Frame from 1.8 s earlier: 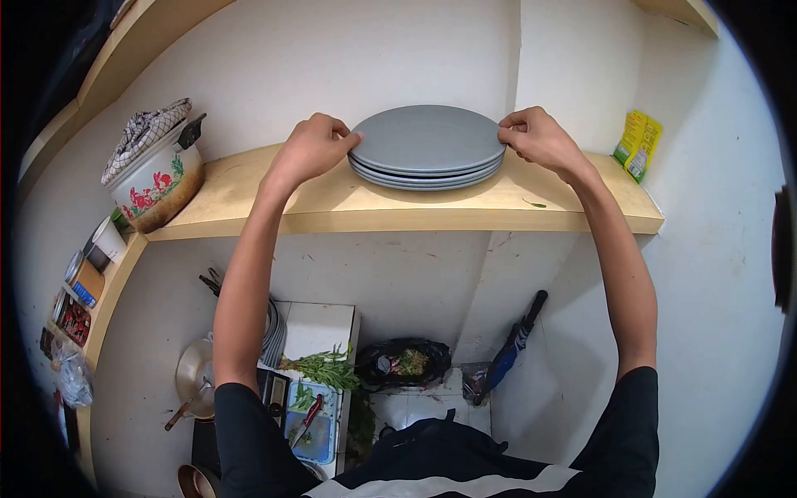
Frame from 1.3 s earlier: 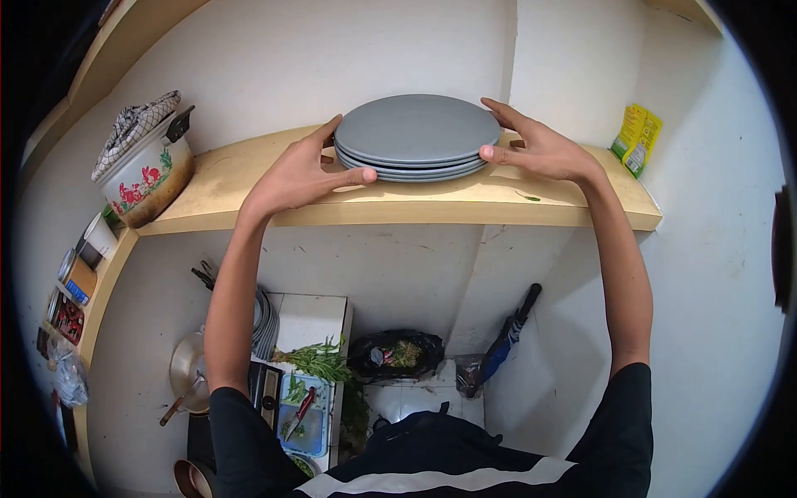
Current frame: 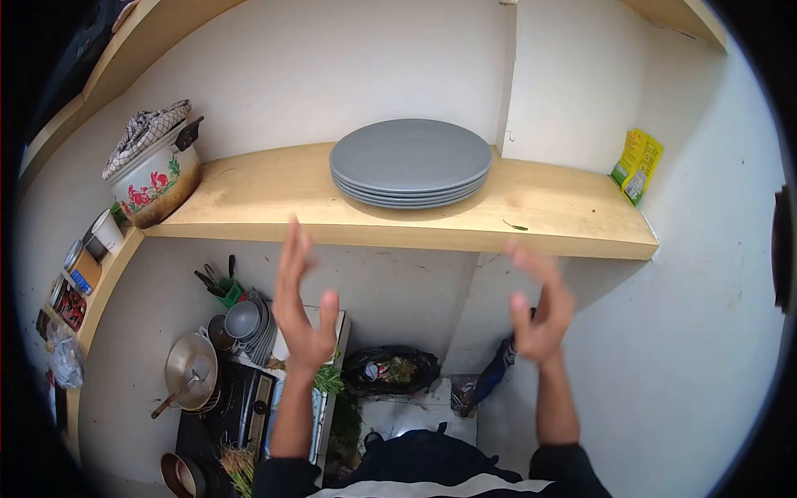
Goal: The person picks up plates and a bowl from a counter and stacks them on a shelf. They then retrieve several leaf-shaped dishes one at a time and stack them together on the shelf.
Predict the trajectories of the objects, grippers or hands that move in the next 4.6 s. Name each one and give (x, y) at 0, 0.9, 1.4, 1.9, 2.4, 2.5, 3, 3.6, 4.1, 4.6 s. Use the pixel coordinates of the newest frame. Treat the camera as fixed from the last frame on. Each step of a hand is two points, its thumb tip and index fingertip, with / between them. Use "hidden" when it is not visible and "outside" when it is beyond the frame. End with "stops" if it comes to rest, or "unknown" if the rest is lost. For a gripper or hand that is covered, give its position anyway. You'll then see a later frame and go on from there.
gray bowl: (243, 320) (243, 320) (243, 320) (243, 320) (242, 320) (242, 320) (256, 332) (293, 342) (355, 348) (426, 111)
left hand: (337, 284)/(304, 231) (292, 408)/(291, 402) (228, 370)/(233, 365) (226, 330)/(220, 330) (222, 325)/(229, 325) (222, 325)/(229, 324) (229, 344)/(233, 341) (283, 381)/(249, 331) (346, 412)/(283, 318) (381, 157)/(339, 86)
right hand: (512, 287)/(519, 251) (367, 402)/(364, 401) (299, 377)/(300, 366) (256, 341)/(263, 307) (242, 338)/(250, 304) (242, 336)/(250, 305) (258, 358)/(267, 314) (302, 382)/(315, 313) (378, 407)/(412, 309) (479, 164)/(494, 85)

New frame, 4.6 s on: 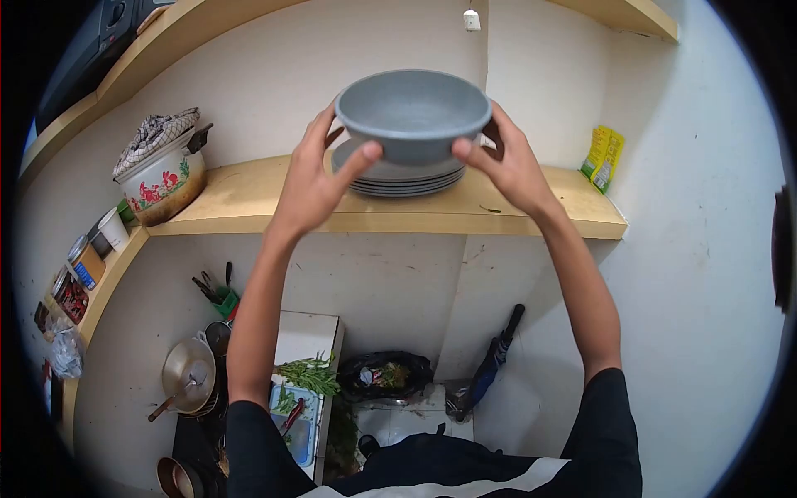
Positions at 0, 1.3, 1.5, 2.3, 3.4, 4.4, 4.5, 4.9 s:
gray bowl: (412, 115) (399, 133) stops
left hand: (381, 145)/(346, 96) (370, 136)/(351, 119) (369, 138)/(350, 119) (296, 166)/(277, 133) (244, 371)/(248, 370) (239, 349)/(239, 351) (239, 348)/(239, 351) (235, 343)/(236, 348)
right hand: (451, 147)/(465, 93) (422, 137)/(443, 126) (422, 140)/(442, 128) (476, 150)/(505, 117) (291, 351)/(292, 351) (246, 302)/(248, 295) (245, 302)/(249, 295) (249, 295)/(251, 292)

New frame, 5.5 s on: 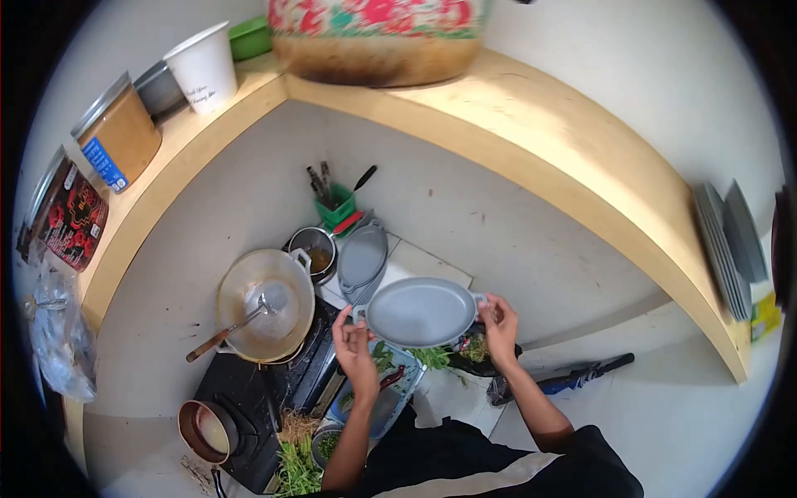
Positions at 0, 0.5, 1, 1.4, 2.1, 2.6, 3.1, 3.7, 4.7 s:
gray oval dish with handles: (421, 312) (547, 404) hidden (763, 198) (685, 181) (674, 181) (660, 186) stops
left hand: (362, 320)/(351, 306) (446, 423)/(425, 381) (656, 492)/(669, 481) (750, 229)/(749, 193) (682, 203)/(682, 179) (666, 199)/(661, 180) (661, 203)/(672, 138) (416, 291)/(420, 282) (345, 290)/(338, 288)
right hand: (482, 300)/(482, 294) (603, 374)/(602, 358) unknown

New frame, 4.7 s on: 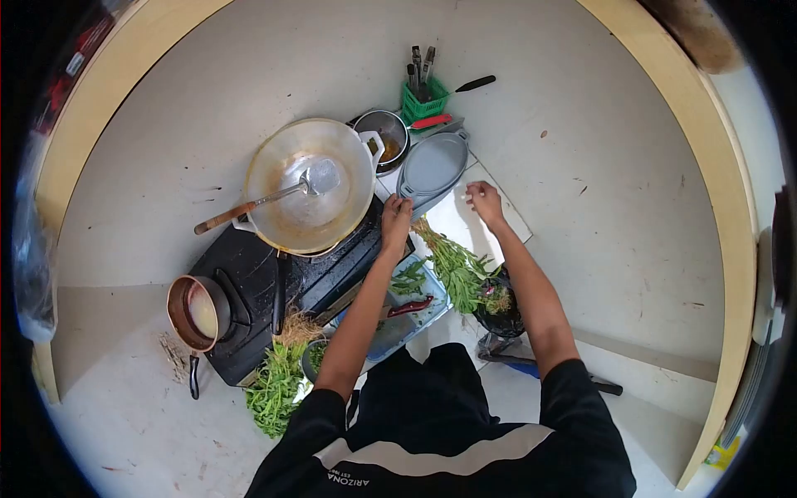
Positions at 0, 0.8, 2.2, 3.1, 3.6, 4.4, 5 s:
gray oval dish with handles: (433, 163) (435, 162) (592, 392) hidden hidden hidden (773, 288)
left hand: (407, 196)/(398, 190) (418, 189)/(410, 189) (554, 375)/(552, 349) unknown
right hand: (470, 182)/(466, 185) (456, 171)/(460, 177) (624, 416)/(623, 392) unknown

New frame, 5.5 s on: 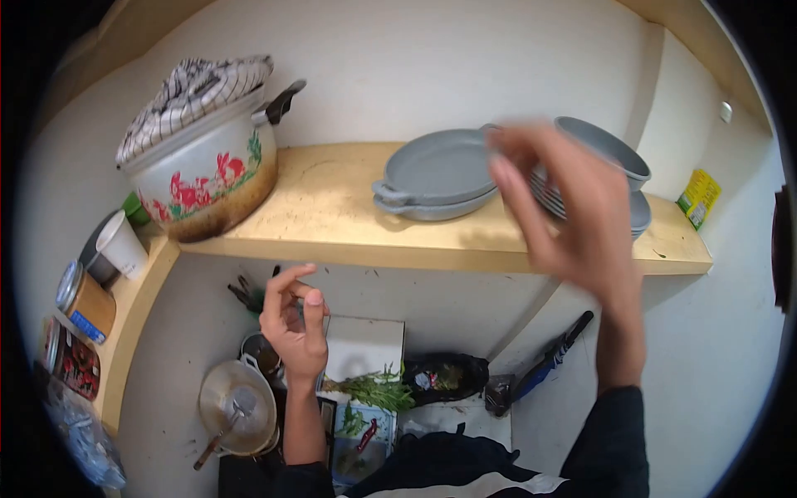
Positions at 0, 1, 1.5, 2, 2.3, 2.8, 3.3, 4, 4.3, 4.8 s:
gray oval dish with handles: (303, 343) (303, 343) (298, 342) (296, 339) (311, 349) (365, 371) (458, 381) (584, 217) (479, 102) (447, 136)
left hand: (316, 285)/(307, 264) (297, 380)/(300, 378) (297, 366)/(301, 367) (293, 369)/(294, 369) (300, 385)/(305, 387) (317, 395)/(320, 393) (396, 416)/(364, 395) (475, 305)/(433, 269) (361, 152)/(348, 132) (387, 170)/(375, 160)
right hand: (503, 169)/(503, 148) (338, 365)/(336, 366) (322, 353)/(320, 354) (312, 335)/(317, 332) (327, 331)/(329, 313) (412, 340)/(409, 343) (526, 350)/(521, 356) (686, 169)/(669, 191) (591, 75)/(586, 95) (521, 101)/(523, 107)

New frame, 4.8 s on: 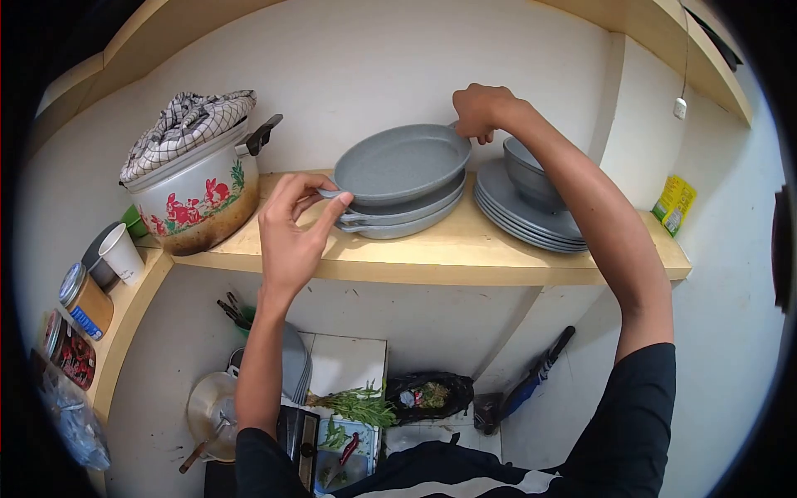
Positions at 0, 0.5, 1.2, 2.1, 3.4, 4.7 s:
gray oval dish with handles: (402, 163) (406, 177) stops
gray leaf-shaped dish: (293, 357) (293, 357) (293, 357) (293, 357) (291, 360) (392, 395)
left hand: (341, 195)/(332, 187) (354, 199)/(341, 193) (353, 212)/(327, 184) (301, 418)/(311, 416) (276, 401)/(293, 393) (337, 384)/(352, 374)
right hand: (473, 125)/(478, 131) (473, 135)/(476, 144) (456, 127)/(452, 122) (364, 412)/(362, 412) (291, 382)/(303, 386) (447, 402)/(448, 391)

